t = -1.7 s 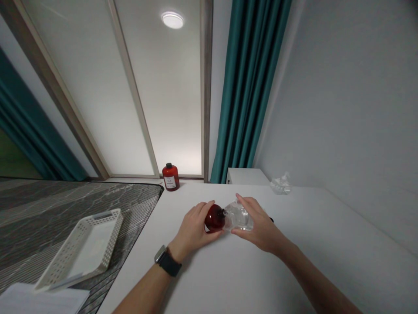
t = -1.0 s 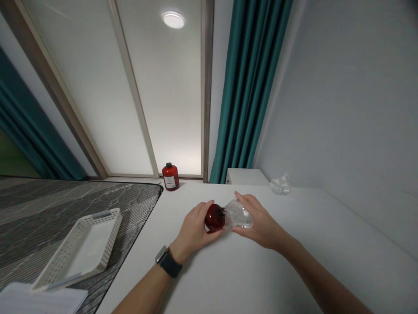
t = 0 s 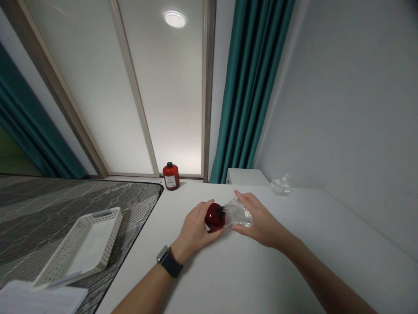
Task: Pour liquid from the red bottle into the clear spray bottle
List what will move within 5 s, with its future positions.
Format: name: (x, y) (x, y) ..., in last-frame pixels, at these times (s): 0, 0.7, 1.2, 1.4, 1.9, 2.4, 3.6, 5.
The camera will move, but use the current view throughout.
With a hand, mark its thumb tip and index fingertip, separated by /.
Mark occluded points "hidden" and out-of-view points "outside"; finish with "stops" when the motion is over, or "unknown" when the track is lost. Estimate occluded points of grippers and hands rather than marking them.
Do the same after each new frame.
clear plastic spray bottle: (238, 214) (237, 212) (236, 210) (235, 209) (234, 208) (233, 207) (231, 206) (229, 205)
left hand: (222, 228)/(216, 202) (221, 227)/(214, 202) (221, 225)/(213, 201) (221, 225)/(213, 201) (220, 224)/(212, 200) (220, 223)/(211, 200) (219, 221)/(209, 199) (218, 221)/(207, 199)
right hand: (233, 225)/(231, 190) (232, 223)/(229, 187) (230, 222)/(227, 187) (230, 222)/(226, 187) (229, 221)/(225, 186) (228, 220)/(223, 185) (226, 217)/(220, 183) (224, 217)/(217, 183)

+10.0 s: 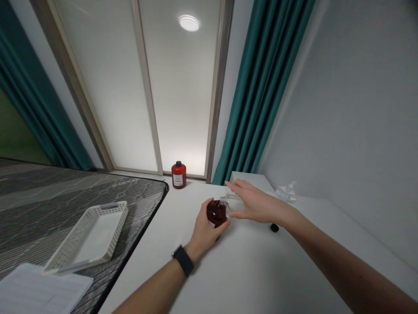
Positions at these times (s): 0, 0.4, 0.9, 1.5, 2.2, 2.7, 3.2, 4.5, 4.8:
clear plastic spray bottle: (234, 203) (234, 203) (234, 202) (233, 202) (232, 201) (232, 201) (230, 200) (227, 198) (227, 198)
right hand: (230, 216)/(221, 186) (230, 215)/(220, 185) (229, 215)/(220, 185) (228, 215)/(219, 184) (228, 214)/(218, 183) (228, 214)/(218, 182) (227, 213)/(216, 182) stops

